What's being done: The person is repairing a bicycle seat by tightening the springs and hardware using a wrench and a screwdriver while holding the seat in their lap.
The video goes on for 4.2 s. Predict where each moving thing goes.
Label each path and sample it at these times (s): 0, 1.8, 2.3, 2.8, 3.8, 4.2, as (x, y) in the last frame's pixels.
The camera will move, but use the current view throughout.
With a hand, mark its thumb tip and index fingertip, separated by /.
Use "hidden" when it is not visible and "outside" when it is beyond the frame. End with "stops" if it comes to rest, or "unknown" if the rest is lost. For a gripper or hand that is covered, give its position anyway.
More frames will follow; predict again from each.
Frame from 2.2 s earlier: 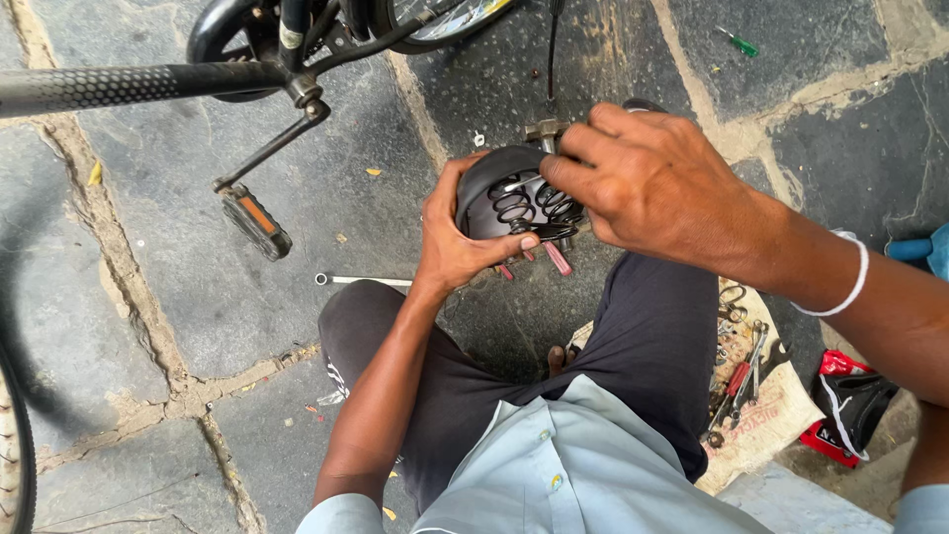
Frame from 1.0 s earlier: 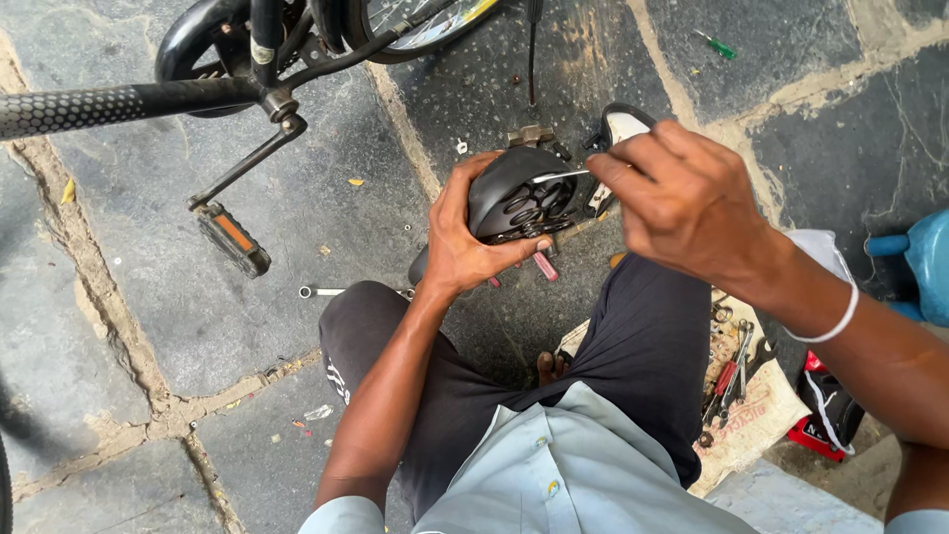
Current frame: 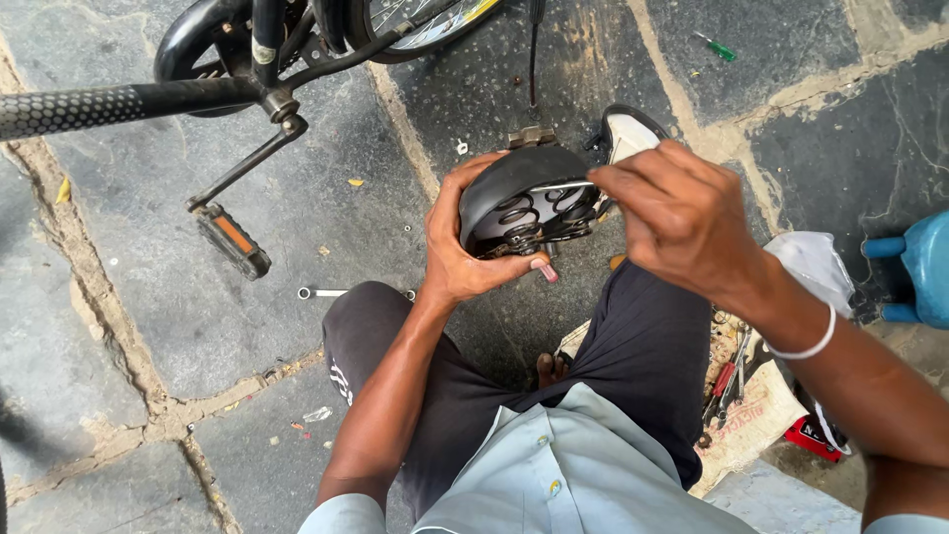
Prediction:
black bicycle seat with coil springs: (526, 200) (518, 200) (477, 190) (483, 203) (489, 197) (497, 200)
silver open-ended wrench: (575, 184) hidden (644, 220) (663, 211) (650, 182) (648, 186)
left hand: (545, 259)/(500, 163) (446, 152)/(532, 156) (416, 120)/(461, 123) (419, 136)/(458, 142) (427, 132)/(465, 136) (439, 137)/(478, 139)

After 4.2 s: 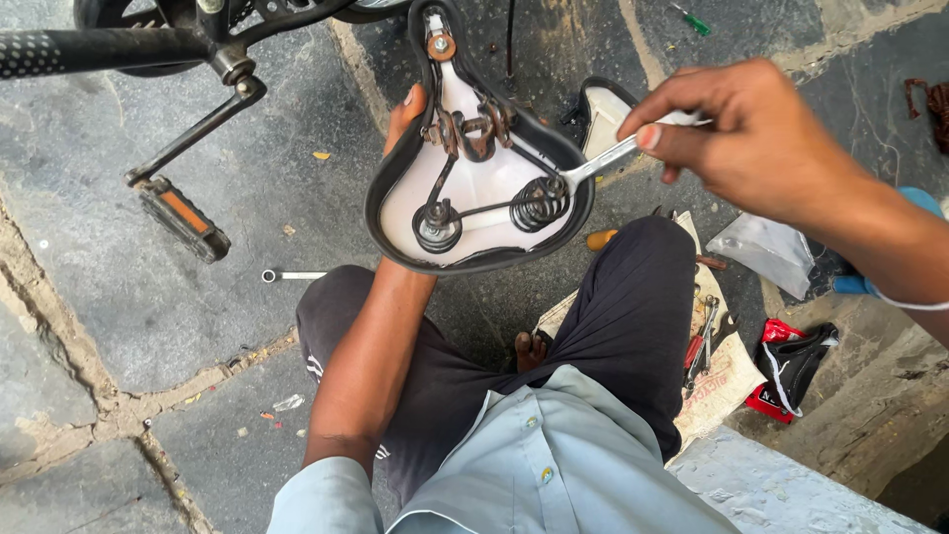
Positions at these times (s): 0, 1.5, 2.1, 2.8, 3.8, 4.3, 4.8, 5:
black bicycle seat with coil springs: (474, 166) (486, 160) (514, 182) (393, 238) (412, 227) (415, 232) (435, 226) (429, 224)
silver open-ended wrench: (626, 148) (619, 170) (615, 206) (498, 246) (496, 219) (507, 253) (510, 256) (514, 248)
left hand: (413, 98)/(454, 100) (435, 90)/(477, 91) (484, 116)/(532, 123) (368, 198)/(365, 188) (391, 190)/(367, 150) (395, 194)/(365, 145) (420, 189)/(384, 137) (416, 189)/(381, 140)
right hand: (645, 139)/(633, 132) (647, 171)/(629, 161) (634, 204)/(622, 206) (517, 245)/(502, 243) (534, 221)/(503, 207) (523, 252)/(513, 248) (527, 245)/(513, 244) (523, 251)/(516, 253)

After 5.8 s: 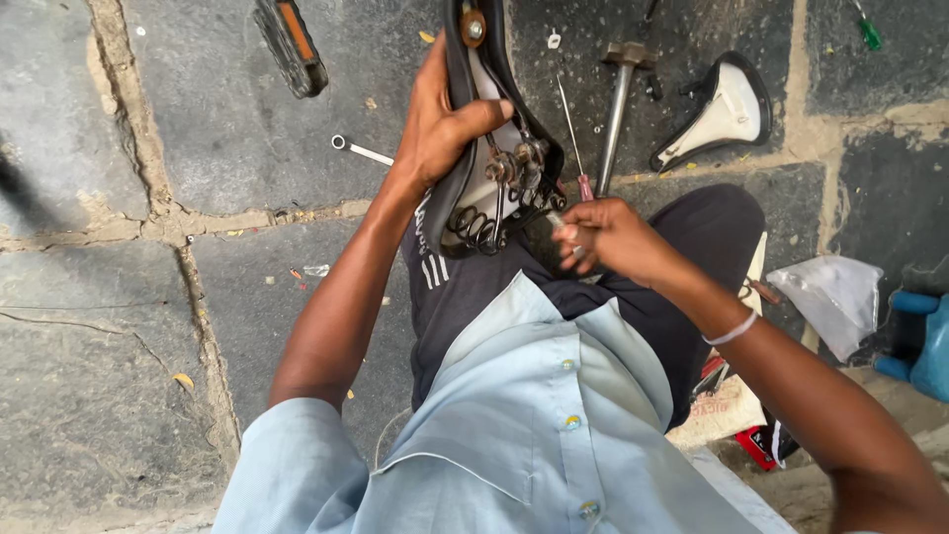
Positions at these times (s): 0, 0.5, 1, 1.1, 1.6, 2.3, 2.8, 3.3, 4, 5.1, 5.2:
silver open-ended wrench: (558, 223) (573, 186) (571, 179) (567, 177) (560, 226) (569, 192) (572, 182) (568, 184) (564, 233) (556, 217) (570, 195)
right hand: (571, 231)/(560, 226) (596, 205)/(585, 187) (589, 192)/(583, 178) (592, 191)/(585, 171) (576, 228)/(563, 227) (597, 209)/(584, 196) (595, 195)/(583, 185) (594, 208)/(582, 188) (565, 229)/(557, 239) (565, 223)/(557, 225) (577, 209)/(571, 203)

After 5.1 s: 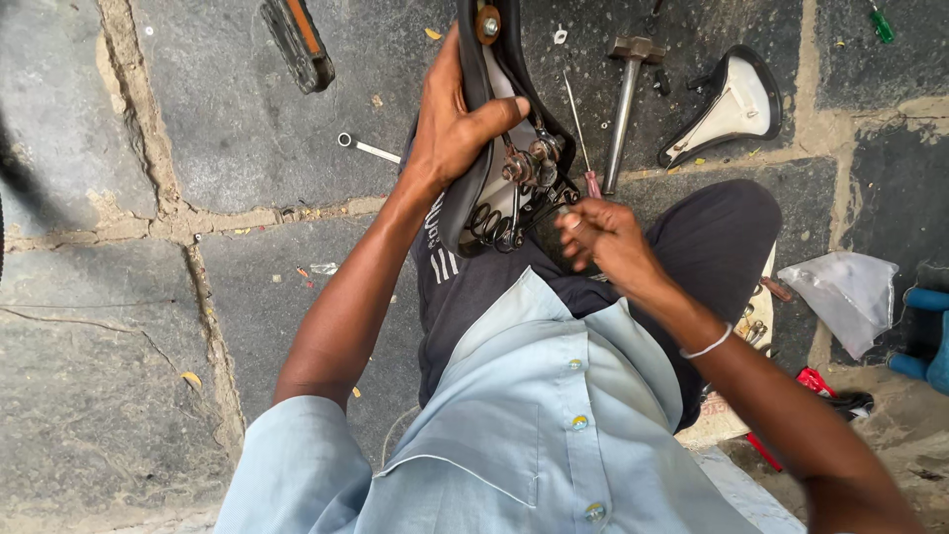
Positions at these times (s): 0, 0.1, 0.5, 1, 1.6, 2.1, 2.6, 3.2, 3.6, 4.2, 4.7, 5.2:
black bicycle seat with coil springs: (510, 154) (513, 155) (512, 151) (500, 150) (500, 153) (501, 157) (498, 142) (489, 139) (483, 137) (487, 140) stops
silver open-ended wrench: (565, 214) (580, 191) (576, 170) (581, 187) (578, 175) (559, 228) (570, 187) (571, 213) (575, 166) (569, 156) (550, 212) (571, 150)
left hand: (519, 114)/(496, 19) (519, 112)/(497, 17) (519, 108)/(494, 18) (506, 104)/(484, 23) (503, 110)/(482, 36) (510, 120)/(486, 38) (505, 115)/(478, 35) (479, 104)/(461, 43) (465, 111)/(457, 47) (465, 108)/(458, 40) (459, 109)/(445, 49) (469, 108)/(453, 45)
right hand: (574, 220)/(566, 222) (587, 205)/(580, 199) (601, 186)/(594, 170) (589, 197)/(584, 200) (603, 189)/(592, 172) (563, 227)/(555, 238) (588, 198)/(587, 198) (584, 228)/(571, 230) (617, 168)/(595, 158) (602, 163)/(586, 146) (549, 219)/(539, 221) (610, 151)/(591, 140)

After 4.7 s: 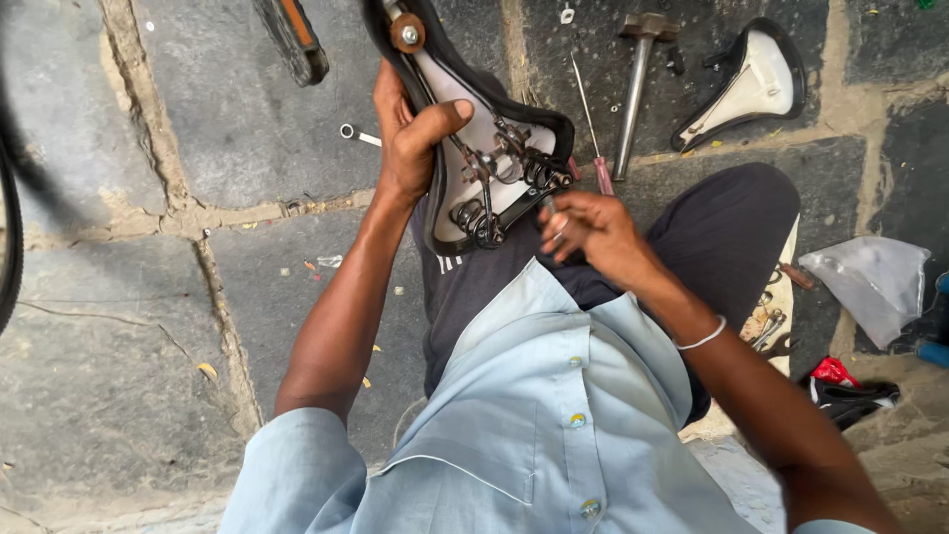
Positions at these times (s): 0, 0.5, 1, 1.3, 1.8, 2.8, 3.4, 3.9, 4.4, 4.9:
silver open-ended wrench: (552, 211) (573, 146) (565, 174) (569, 150) (540, 212) (567, 164) (564, 195) (546, 207) (564, 184) (564, 156)
left hand: (452, 111)/(437, 47) (463, 110)/(445, 41) (464, 108)/(449, 44) (470, 111)/(450, 36) (473, 116)/(448, 37) (475, 111)/(453, 37) (477, 111)/(450, 30) (482, 115)/(450, 25) (481, 108)/(451, 25) (479, 107)/(450, 24)
right hand: (551, 219)/(541, 220) (614, 147)/(595, 136) (578, 188)/(573, 187) (596, 153)/(589, 143) (548, 221)/(541, 228) (587, 175)/(587, 167) (565, 205)/(558, 211) (550, 213)/(541, 222) (563, 193)/(558, 203) (584, 160)/(581, 156)

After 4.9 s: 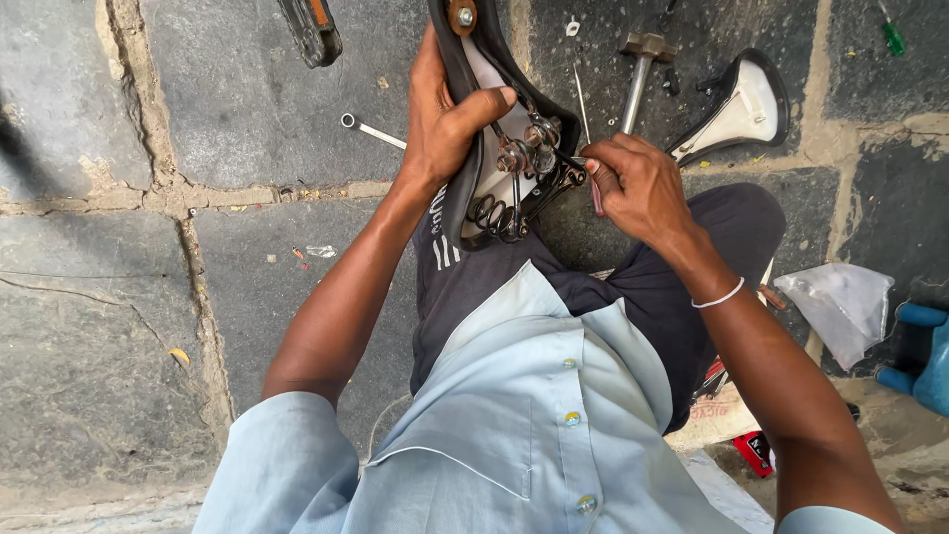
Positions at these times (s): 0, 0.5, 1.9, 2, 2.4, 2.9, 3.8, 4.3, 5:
silver open-ended wrench: (574, 160) (552, 211) (559, 190) (542, 198) (575, 166) (569, 164) (565, 177) (567, 153) (566, 182)
left hand: (505, 100)/(483, 18) (504, 103)/(481, 22) (505, 104)/(477, 28) (503, 105)/(478, 29) (497, 99)/(471, 22) (494, 100)/(470, 44) (500, 86)/(477, 21) (499, 87)/(476, 25) (505, 89)/(480, 29)
right hand: (594, 165)/(591, 161) (560, 213)/(550, 221) (557, 200)/(552, 209) (550, 210)/(545, 217) (579, 182)/(576, 187) (576, 183)/(579, 185) (567, 188)/(561, 198) (592, 161)/(580, 160) (567, 184)/(563, 194)

